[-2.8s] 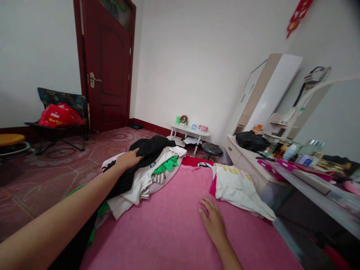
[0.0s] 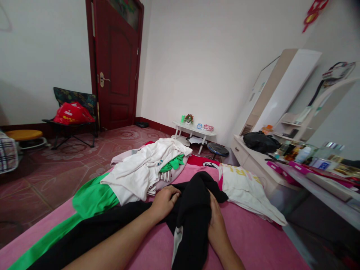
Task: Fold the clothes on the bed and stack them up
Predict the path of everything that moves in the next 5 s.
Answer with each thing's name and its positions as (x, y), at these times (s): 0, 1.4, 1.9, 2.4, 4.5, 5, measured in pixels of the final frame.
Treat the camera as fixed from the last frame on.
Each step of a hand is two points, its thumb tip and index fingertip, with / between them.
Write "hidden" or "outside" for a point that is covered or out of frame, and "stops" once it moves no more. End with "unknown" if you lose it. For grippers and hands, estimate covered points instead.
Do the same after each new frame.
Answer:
black long-sleeved garment: (192, 214) (196, 218) (205, 226) (216, 235) (202, 257) (201, 259)
left hand: (178, 194)/(183, 194) (186, 205)/(188, 192) unknown

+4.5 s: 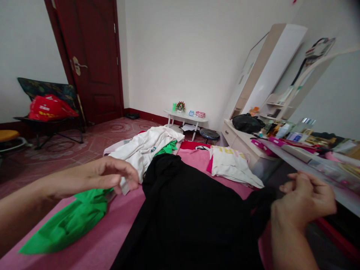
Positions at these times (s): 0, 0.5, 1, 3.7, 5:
black long-sleeved garment: (194, 218) (194, 220) (191, 189) (198, 203) (189, 204)
left hand: (127, 185)/(137, 188) (168, 181)/(170, 159) (167, 132)/(164, 120) (192, 189)/(191, 177) (188, 186)/(190, 180)
right hand: (259, 166)/(257, 164) (227, 208)/(229, 198) (245, 154)/(256, 147) (219, 171)/(227, 161) (195, 173)/(197, 166)

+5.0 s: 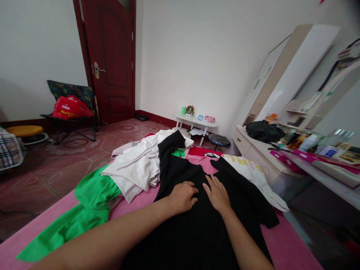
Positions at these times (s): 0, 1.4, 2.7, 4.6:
black long-sleeved garment: (197, 221) (192, 218) (213, 225) (207, 249)
left hand: (198, 199)/(199, 192) (187, 164)/(192, 156) (208, 191)/(205, 180) unknown
right hand: (205, 184)/(207, 176) (213, 183)/(213, 177) (251, 182)/(256, 179) (264, 242)/(270, 225)

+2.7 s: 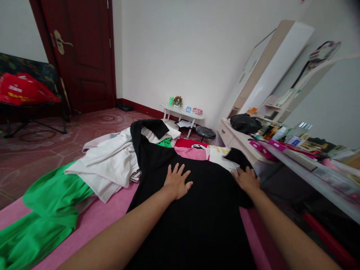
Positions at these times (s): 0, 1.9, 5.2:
black long-sleeved garment: (197, 214) (191, 237) (208, 224)
right hand: (233, 171)/(237, 168) (242, 225)/(247, 209) (224, 189)/(220, 183)

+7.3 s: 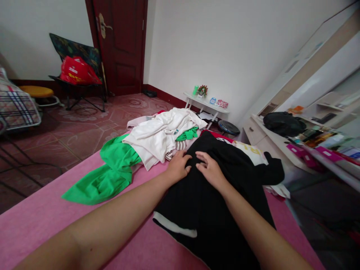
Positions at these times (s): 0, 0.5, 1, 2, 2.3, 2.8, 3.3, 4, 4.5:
black long-sleeved garment: (217, 199) (217, 196) (231, 217) (214, 206) (218, 202) (214, 191) (213, 191) (208, 199) (213, 206)
left hand: (190, 167)/(192, 158) (167, 243)/(179, 204) outside (209, 193)/(210, 177) (198, 161)/(198, 153) (201, 163)/(202, 159) (205, 166)/(206, 164) (203, 175)/(208, 170) (205, 172)/(208, 169)
right hand: (198, 164)/(195, 153) (203, 251)/(190, 233) outside unknown

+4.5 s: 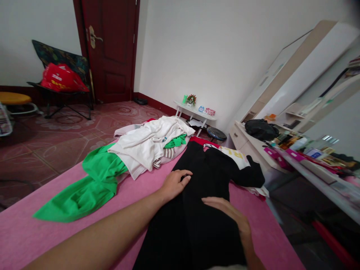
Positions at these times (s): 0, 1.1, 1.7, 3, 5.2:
black long-sleeved garment: (197, 210) (209, 190) (211, 194) hidden (202, 206)
left hand: (190, 177)/(194, 174) (200, 154)/(204, 147) (204, 183)/(205, 172) (206, 182)/(206, 171) (199, 113)/(201, 115)
right hand: (213, 221)/(200, 210) (184, 219)/(176, 204) (186, 216)/(180, 206) unknown

